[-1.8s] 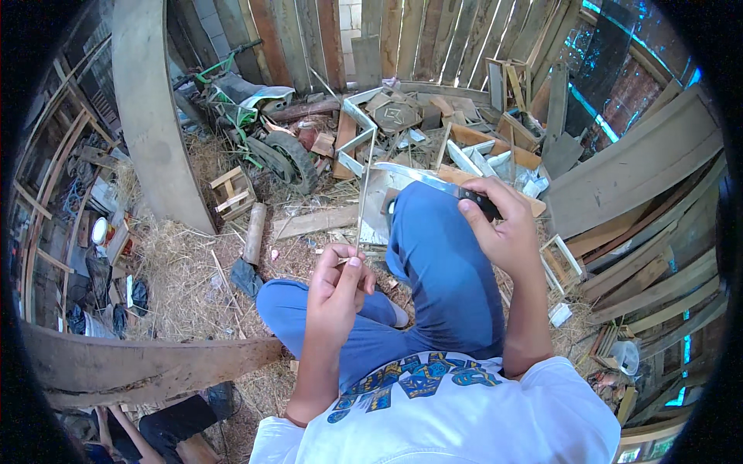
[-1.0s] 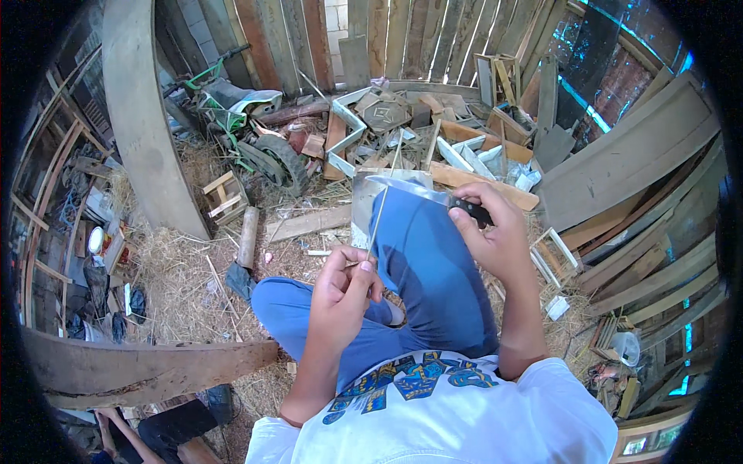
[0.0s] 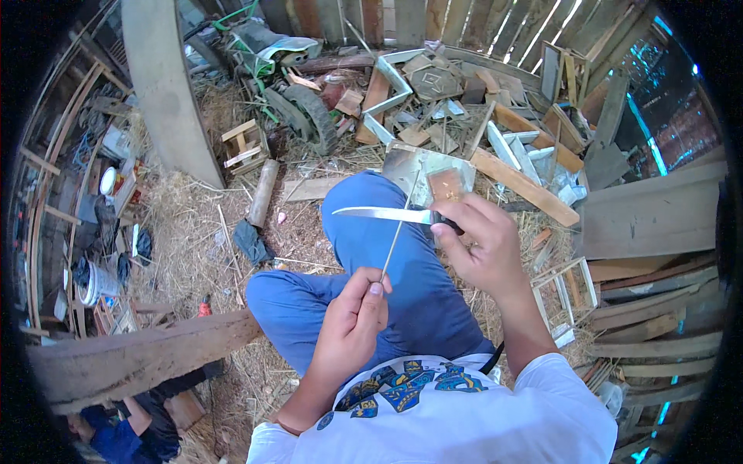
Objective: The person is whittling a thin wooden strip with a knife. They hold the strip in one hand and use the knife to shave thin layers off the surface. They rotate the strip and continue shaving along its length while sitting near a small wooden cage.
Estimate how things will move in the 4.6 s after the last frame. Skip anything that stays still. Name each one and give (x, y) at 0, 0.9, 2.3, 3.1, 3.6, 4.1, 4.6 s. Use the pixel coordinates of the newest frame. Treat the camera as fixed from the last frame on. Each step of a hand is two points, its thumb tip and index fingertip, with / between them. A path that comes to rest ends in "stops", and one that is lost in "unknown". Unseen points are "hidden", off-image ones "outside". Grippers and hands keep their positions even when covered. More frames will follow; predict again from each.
black-handled knife: (412, 216) (415, 245) (410, 245) (422, 241) (459, 196) (429, 239) (423, 248)
thin wooden strip: (398, 232) (419, 236) (411, 239) (421, 242) (430, 238) (426, 242) (427, 246)
left hand: (378, 284)/(390, 293) (399, 288)/(408, 297) (392, 297)/(398, 301) (403, 288)/(410, 296) (411, 285)/(418, 295) (410, 283)/(419, 292) (411, 290)/(419, 301)
right hand: (436, 234)/(436, 217) (439, 251)/(447, 239) (431, 255)/(443, 247) (440, 249)/(453, 239) (462, 220)/(471, 217) (452, 247)/(460, 242) (446, 259)/(459, 249)

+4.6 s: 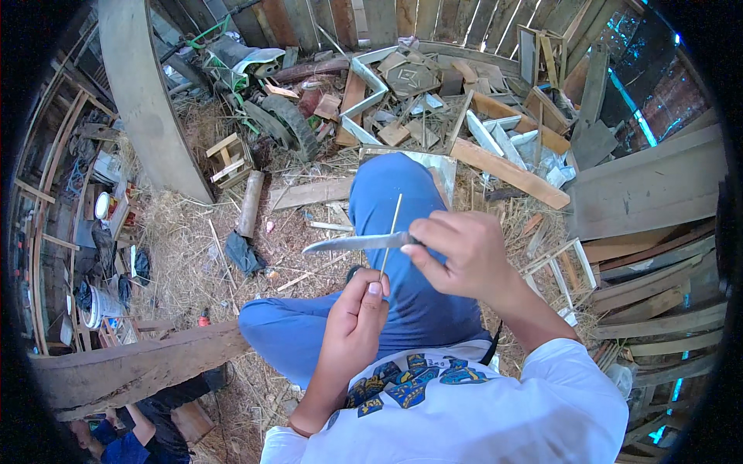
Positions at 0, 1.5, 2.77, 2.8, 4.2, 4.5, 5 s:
black-handled knife: (385, 241) (388, 240) (390, 242) (388, 243) (405, 211) (391, 233) (383, 251)
right hand: (410, 251)/(423, 239) (411, 243)/(423, 233) (409, 250)/(422, 238) (410, 252)/(422, 239) (423, 225)/(433, 217) (414, 240)/(423, 232) (413, 245)/(424, 236)

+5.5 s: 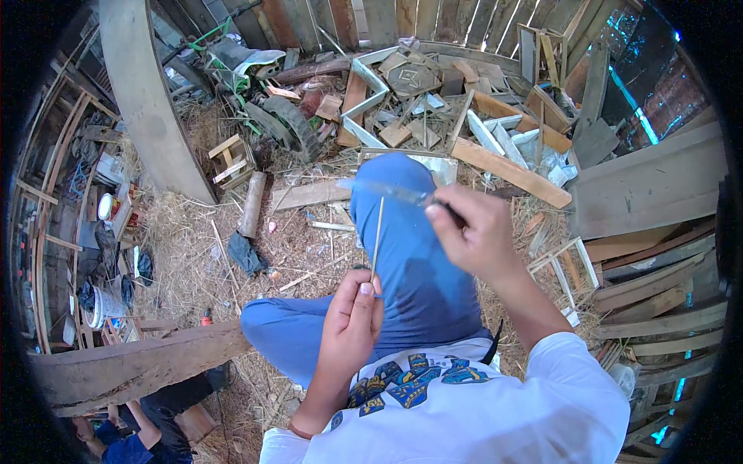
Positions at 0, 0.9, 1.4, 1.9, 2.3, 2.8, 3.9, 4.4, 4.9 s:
black-handled knife: (411, 196) (380, 255) (412, 196) (428, 187) (402, 221) (399, 222) (417, 195) (386, 241) (387, 253)
right hand: (429, 208)/(436, 203) (407, 246)/(416, 234) (432, 210)/(438, 206) (440, 207)/(446, 204) (418, 235)/(427, 230) (416, 237)/(424, 229) (433, 207)/(442, 204) (408, 250)/(419, 240) (413, 250)/(422, 240)

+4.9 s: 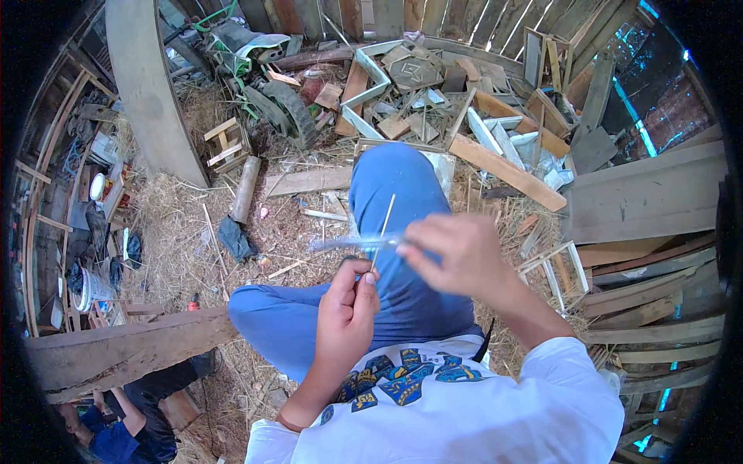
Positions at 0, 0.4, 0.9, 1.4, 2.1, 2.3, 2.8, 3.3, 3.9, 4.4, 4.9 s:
black-handled knife: (385, 242) (427, 195) (441, 203) (435, 222) (520, 160) (531, 151) (514, 134) (517, 134) (411, 141) (397, 187) (381, 187)
thin wooden strip: (383, 232) (376, 225) (383, 225) (398, 244) (453, 271) (458, 270) (451, 247) (459, 245) (399, 219) (380, 195) (364, 187)
left hand: (371, 275)/(375, 277) (367, 265)/(368, 265) (370, 265)/(366, 269) (379, 286)/(372, 295) (401, 338)/(405, 336) (402, 343)/(406, 339) (407, 321)/(403, 319) (417, 320)/(414, 318) (382, 275)/(385, 274) (357, 239)/(359, 246) (345, 235)/(344, 240)
right hand: (412, 240)/(422, 231) (440, 208)/(449, 203) (451, 220)/(462, 215) (442, 245)/(450, 236) (495, 211)/(489, 212) (505, 192)/(505, 195) (492, 178)/(483, 178) (494, 178)/(485, 179) (407, 187)/(404, 188) (413, 200)/(424, 191) (398, 195)/(411, 190)

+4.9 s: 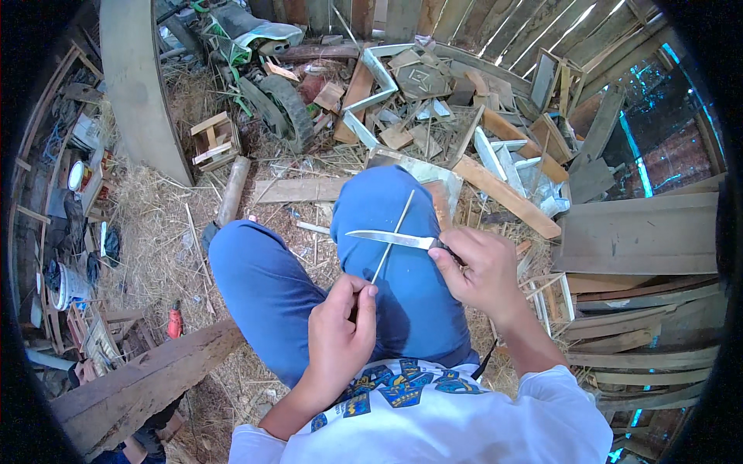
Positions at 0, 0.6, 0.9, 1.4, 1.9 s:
black-handled knife: (412, 241) (420, 242) (420, 243) (420, 242) (432, 236)
thin wooden strip: (392, 238) (402, 237) (402, 237) (395, 253) (391, 263)
left hand: (370, 291)/(367, 296) (379, 290)/(373, 294) (379, 290)/(375, 298) (375, 307)/(371, 312) (372, 313)/(367, 319)
right hand: (431, 253)/(444, 248) (436, 253)/(452, 252) (436, 254)/(453, 253) (437, 253)/(452, 251) (446, 249)/(459, 248)

